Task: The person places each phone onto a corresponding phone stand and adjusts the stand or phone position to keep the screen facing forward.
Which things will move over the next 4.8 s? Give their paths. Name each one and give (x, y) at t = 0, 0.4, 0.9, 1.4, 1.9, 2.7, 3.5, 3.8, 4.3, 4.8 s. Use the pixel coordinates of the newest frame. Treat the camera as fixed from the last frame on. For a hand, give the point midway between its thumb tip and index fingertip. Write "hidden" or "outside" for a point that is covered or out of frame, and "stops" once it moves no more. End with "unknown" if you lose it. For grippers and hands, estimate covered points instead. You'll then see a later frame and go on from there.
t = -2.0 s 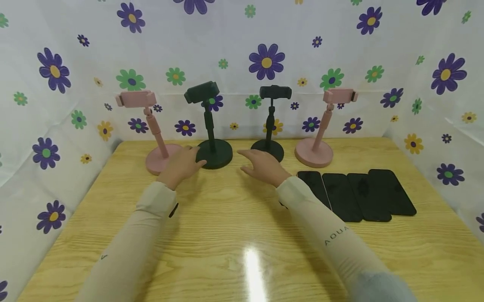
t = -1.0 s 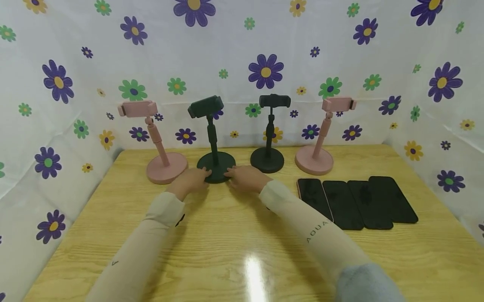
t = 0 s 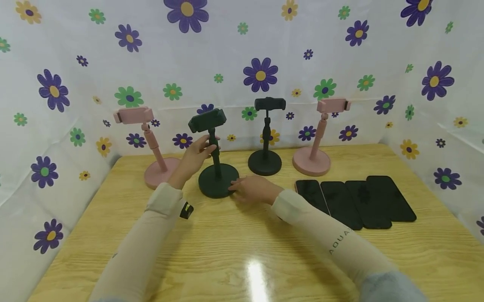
dark green phone stand: (215, 152) (215, 163) stops
left hand: (212, 143) (212, 154) (213, 156) (216, 166) (216, 165) (216, 167) (216, 168) (216, 166) (206, 165) (214, 159)
right hand: (226, 192) (228, 204) (233, 192) (213, 132) (208, 131) (210, 133) (211, 134) (215, 133) (279, 145) (343, 158)

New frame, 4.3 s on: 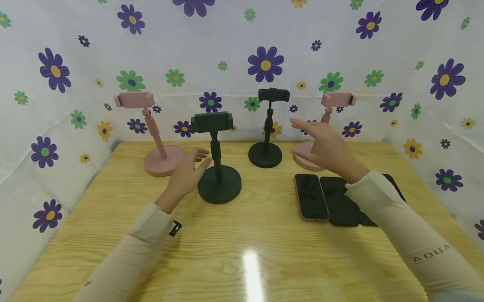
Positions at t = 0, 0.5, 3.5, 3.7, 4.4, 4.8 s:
black smartphone: (392, 183) (392, 183) hidden (384, 192) stops
left hand: (206, 155) (214, 149) stops
right hand: (281, 138) (345, 155) unknown

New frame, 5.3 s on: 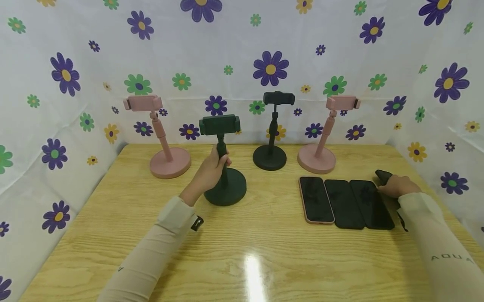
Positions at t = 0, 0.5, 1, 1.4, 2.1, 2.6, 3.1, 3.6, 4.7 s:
dark green phone stand: (222, 157) (222, 157) (222, 157) (222, 156) (222, 156) (222, 157) (224, 156) (228, 155) (234, 155)
black smartphone: (390, 188) (393, 191) (399, 188) (400, 185) (396, 178) (397, 169) (389, 151) (368, 133) (307, 101)
left hand: (222, 154) (221, 154) (222, 154) (222, 153) (222, 153) (222, 154) (223, 154) (228, 154) (233, 155)
right hand: (370, 186) (375, 188) (381, 180) (379, 173) (375, 168) (379, 153) (374, 132) (353, 116) (291, 81)

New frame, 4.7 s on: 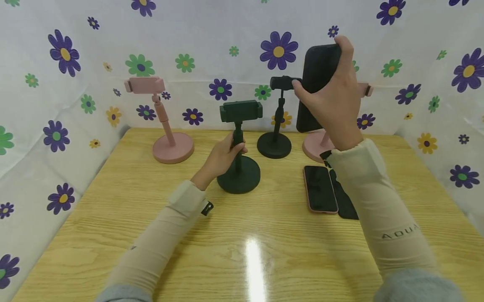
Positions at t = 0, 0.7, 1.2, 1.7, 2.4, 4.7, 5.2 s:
black smartphone: (318, 88) (275, 55) (245, 55) (236, 63) (243, 70) (244, 83) (244, 89)
left hand: (237, 143) (240, 144) (241, 144) (241, 144) (243, 137) (242, 129) (241, 128)
right hand: (302, 65) (261, 31) (230, 32) (223, 36) (226, 46) (240, 64) (239, 69)

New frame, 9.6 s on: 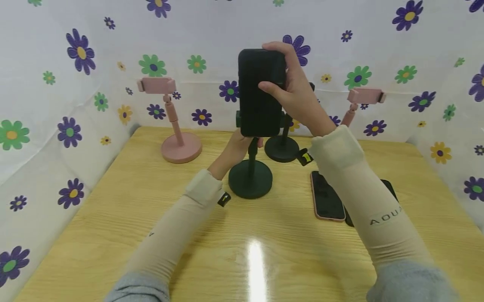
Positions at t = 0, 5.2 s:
black smartphone: (262, 93) (261, 110)
right hand: (254, 71) (259, 83)

